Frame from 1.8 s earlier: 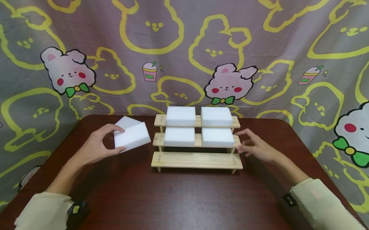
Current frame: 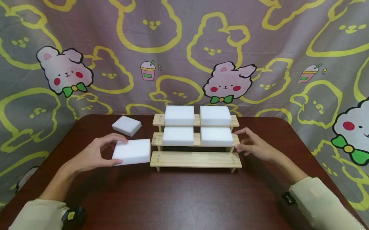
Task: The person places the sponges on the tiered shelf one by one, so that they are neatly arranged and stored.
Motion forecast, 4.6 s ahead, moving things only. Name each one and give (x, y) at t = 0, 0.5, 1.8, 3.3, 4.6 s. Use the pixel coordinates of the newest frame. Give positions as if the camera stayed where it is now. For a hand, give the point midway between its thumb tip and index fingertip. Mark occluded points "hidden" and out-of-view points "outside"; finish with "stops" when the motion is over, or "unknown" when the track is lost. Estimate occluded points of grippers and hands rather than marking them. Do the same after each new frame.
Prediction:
white rectangular sponge: (132, 151) (135, 157) (162, 162) (176, 163) (189, 165)
left hand: (125, 152) (127, 155) (154, 162) (167, 165) (180, 168)

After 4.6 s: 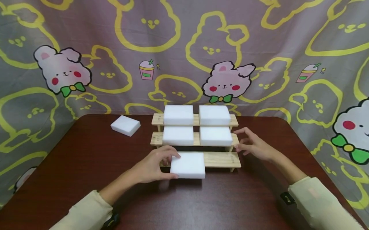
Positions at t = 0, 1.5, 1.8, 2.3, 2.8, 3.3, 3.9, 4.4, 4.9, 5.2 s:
white rectangular sponge: (188, 165) (213, 163) (212, 163) (218, 160) (220, 160) (218, 160) (217, 159) (218, 158) stops
left hand: (179, 168) (203, 167) (201, 166) (206, 165) (208, 165) (207, 165) (207, 164) (206, 162) stops

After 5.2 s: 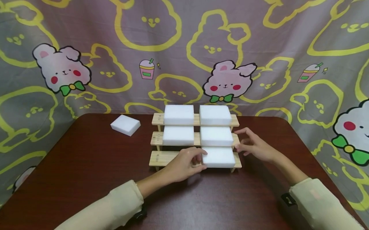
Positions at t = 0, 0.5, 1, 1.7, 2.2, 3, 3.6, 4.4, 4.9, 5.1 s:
white rectangular sponge: (125, 125) (125, 125) (125, 125) (126, 124) (131, 132) (134, 135) (135, 134) (132, 133) stops
left hand: (207, 162) (186, 165) (154, 146) (135, 127) (135, 133) (130, 136) (129, 139) (125, 137) (121, 137) (121, 138)

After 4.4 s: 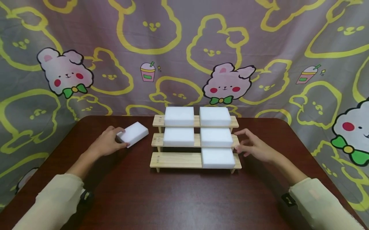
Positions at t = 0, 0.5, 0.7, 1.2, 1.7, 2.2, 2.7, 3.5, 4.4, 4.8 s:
white rectangular sponge: (133, 134) (131, 134) (131, 134) (131, 137) (130, 141) (130, 146) (132, 149) (148, 157) (167, 160) (172, 160)
left hand: (126, 138) (123, 139) (122, 139) (121, 141) (119, 144) (119, 149) (121, 151) (137, 158) (156, 164) (160, 165)

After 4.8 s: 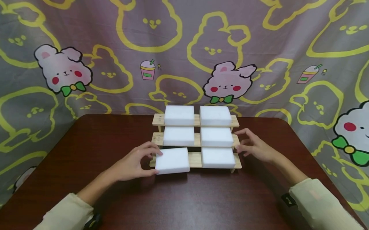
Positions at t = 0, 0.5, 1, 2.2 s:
left hand: (160, 164) (166, 165) (166, 165) (167, 161)

